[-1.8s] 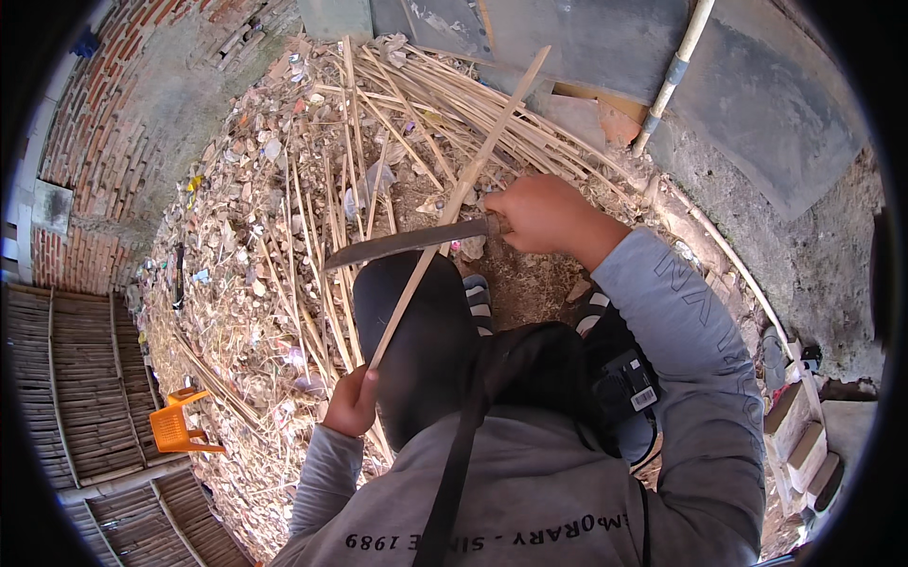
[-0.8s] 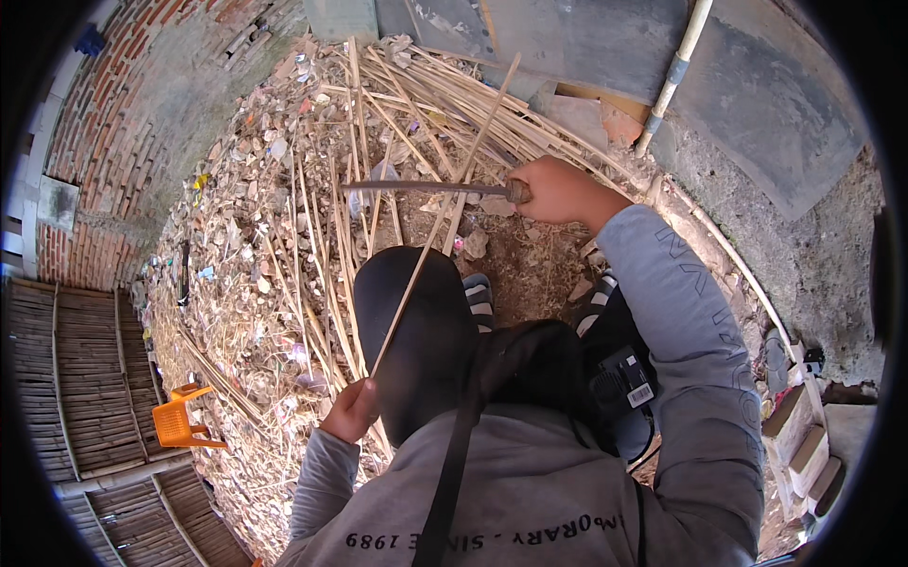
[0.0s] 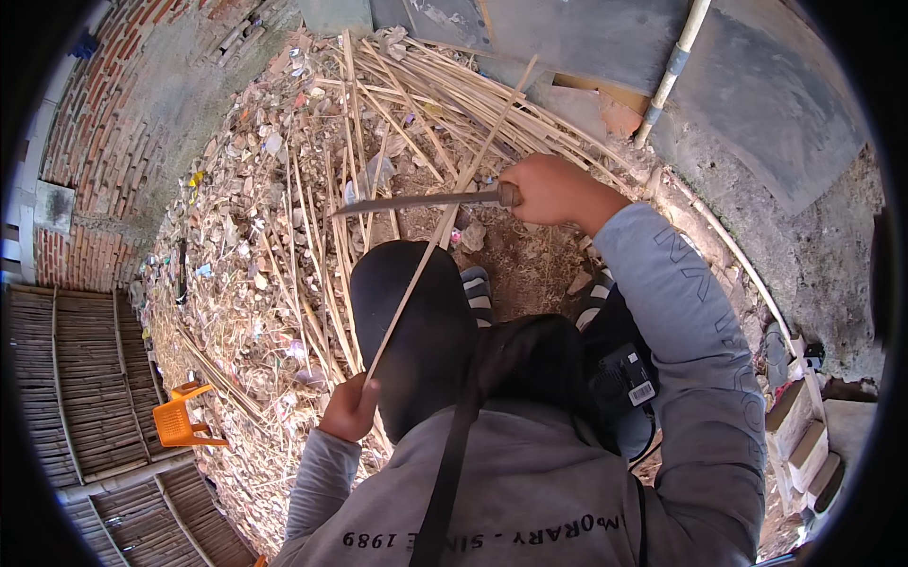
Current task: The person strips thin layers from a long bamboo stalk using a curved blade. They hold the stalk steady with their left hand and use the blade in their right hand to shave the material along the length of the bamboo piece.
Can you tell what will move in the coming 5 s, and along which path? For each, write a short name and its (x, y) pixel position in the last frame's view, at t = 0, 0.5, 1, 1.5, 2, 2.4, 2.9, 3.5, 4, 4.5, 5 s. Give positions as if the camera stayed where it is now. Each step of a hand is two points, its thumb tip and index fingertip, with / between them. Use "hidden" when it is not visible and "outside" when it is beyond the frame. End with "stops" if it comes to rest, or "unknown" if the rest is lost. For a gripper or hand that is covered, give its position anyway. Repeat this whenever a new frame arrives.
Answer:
curved knife with wooden handle: (428, 200) (480, 135) (474, 125) (437, 202) (429, 193) (440, 176) (464, 132) (429, 210) (436, 183) (458, 141) (458, 150)
left hand: (375, 380)/(380, 392) (376, 382)/(375, 396) (366, 394)/(359, 402) (376, 374)/(366, 376) (374, 371)/(373, 385) (375, 371)/(371, 384) (370, 366)/(365, 379) (368, 368)/(363, 383) (369, 366)/(364, 380) (371, 367)/(362, 375) (358, 368)/(351, 376)
right hand: (518, 208)/(514, 194) (549, 182)/(544, 167) (557, 163)/(551, 145) (533, 205)/(522, 185) (527, 200)/(518, 177) (532, 200)/(526, 185) (544, 178)/(535, 162) (533, 198)/(527, 184) (541, 196)/(532, 178) (551, 187)/(540, 169) (545, 187)/(539, 169)

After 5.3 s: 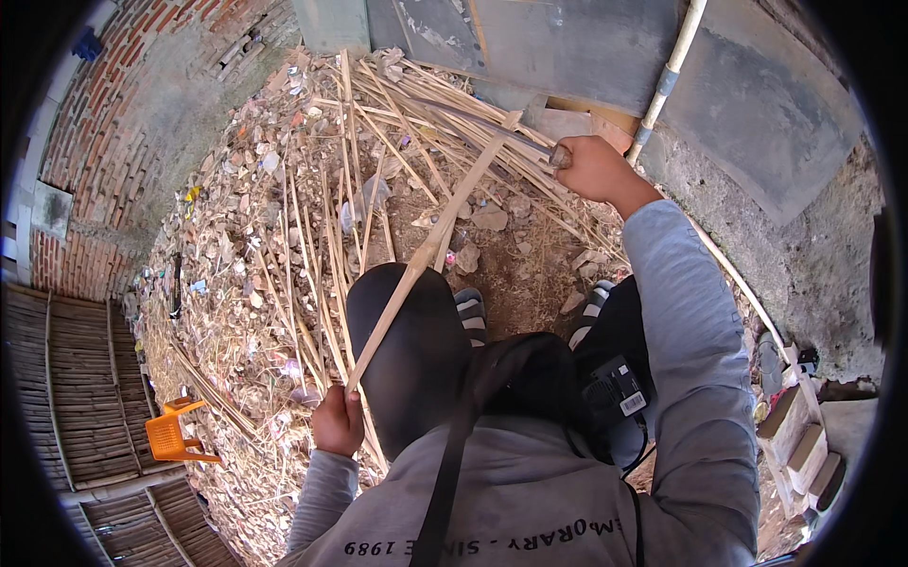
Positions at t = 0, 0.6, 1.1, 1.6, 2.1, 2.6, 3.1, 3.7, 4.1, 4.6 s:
curved knife with wooden handle: (492, 126) (442, 173) (439, 202) (461, 178) (417, 233) (444, 179) (469, 159) (428, 218) (434, 199) (468, 145)
long flat bamboo strip: (427, 248) (425, 242) (439, 252) (448, 256) (441, 251) (426, 238) (421, 257) stops
left hand: (354, 391)/(348, 399) (360, 398)/(362, 403) (354, 397)/(365, 412) (360, 397)/(358, 402) (355, 395)/(358, 406) (353, 389)/(357, 401) (346, 387)/(348, 399) (344, 395)/(346, 406) stops
right hand: (559, 182)/(553, 166) (531, 194)/(530, 172) (527, 219)/(520, 199) (534, 215)/(534, 199) (517, 228)/(509, 208) (528, 212)/(521, 200) (540, 195)/(534, 180) (526, 213)/(515, 192) (534, 208)/(526, 186) (551, 192)/(544, 173)

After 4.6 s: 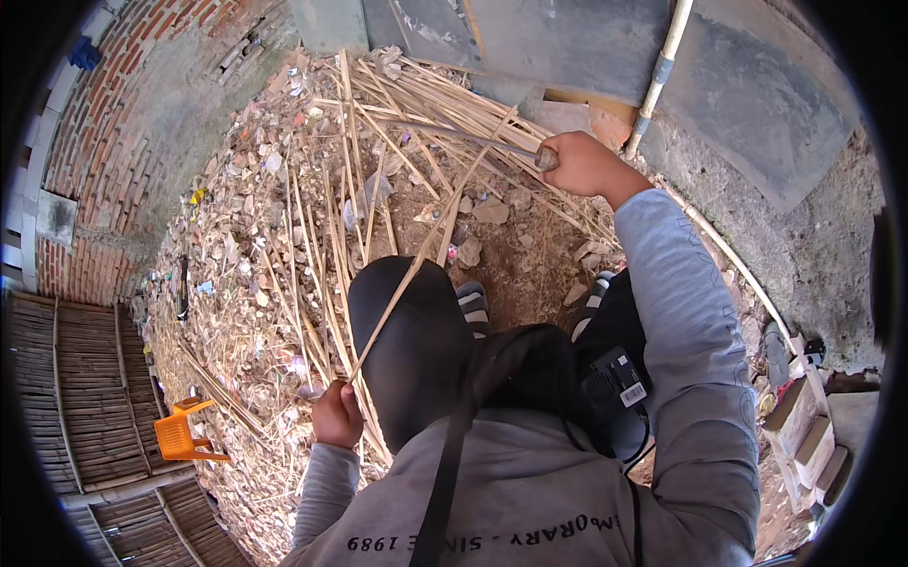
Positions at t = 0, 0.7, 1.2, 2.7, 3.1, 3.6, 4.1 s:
curved knife with wooden handle: (468, 137) (566, 115) (498, 167) (474, 157) (481, 139) (441, 186) (446, 181)
long flat bamboo strip: (427, 245) (425, 234) (439, 233) (452, 249) (446, 240) stops
left hand: (347, 386)/(347, 399) (359, 390)/(373, 413) (366, 375)/(370, 394) (359, 371)/(358, 386) (358, 369)/(364, 388) (356, 369)/(365, 394) (372, 368)/(362, 384)
right hand: (552, 182)/(545, 163) (560, 147)/(573, 131) (522, 211)/(522, 189) (547, 194)/(541, 178) (544, 185)/(543, 165) (532, 201)/(530, 182) (520, 214)/(517, 193)

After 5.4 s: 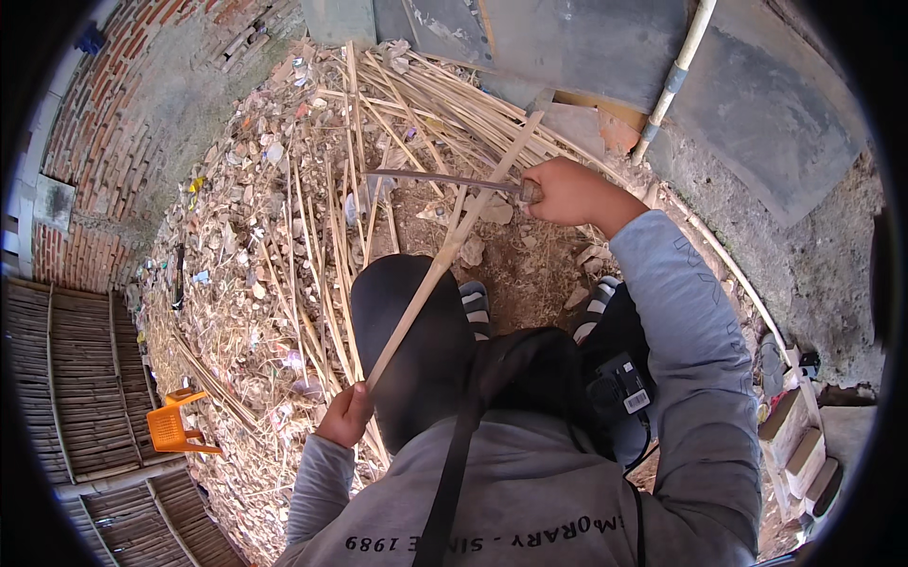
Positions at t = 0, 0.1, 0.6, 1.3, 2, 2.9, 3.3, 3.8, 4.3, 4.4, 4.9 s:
curved knife with wooden handle: (453, 179) (424, 224) (441, 196) (430, 223) (440, 178) (431, 222) (428, 212) (435, 180) (422, 196) (423, 232) (460, 166)
long flat bamboo strip: (448, 249) (444, 242) (432, 249) (415, 236) (436, 239) (446, 245) (439, 241) (436, 234) (428, 227) (434, 238) (440, 235)
left hand: (360, 383)/(371, 408) (356, 383)/(368, 409) (375, 390)/(378, 408) (369, 395)/(368, 400) (376, 382)/(371, 398) (379, 385)/(368, 399) (381, 381)/(370, 395) (375, 372)/(370, 385) stops
right hand: (527, 212)/(527, 195) (514, 229)/(513, 208) (519, 225)/(518, 209) (513, 234)/(510, 210) (516, 215)/(514, 199) (522, 226)/(518, 210) (519, 227)/(515, 216) (521, 208)/(516, 197) (516, 214)/(513, 200) (517, 219)/(511, 205) (527, 209)/(522, 194)

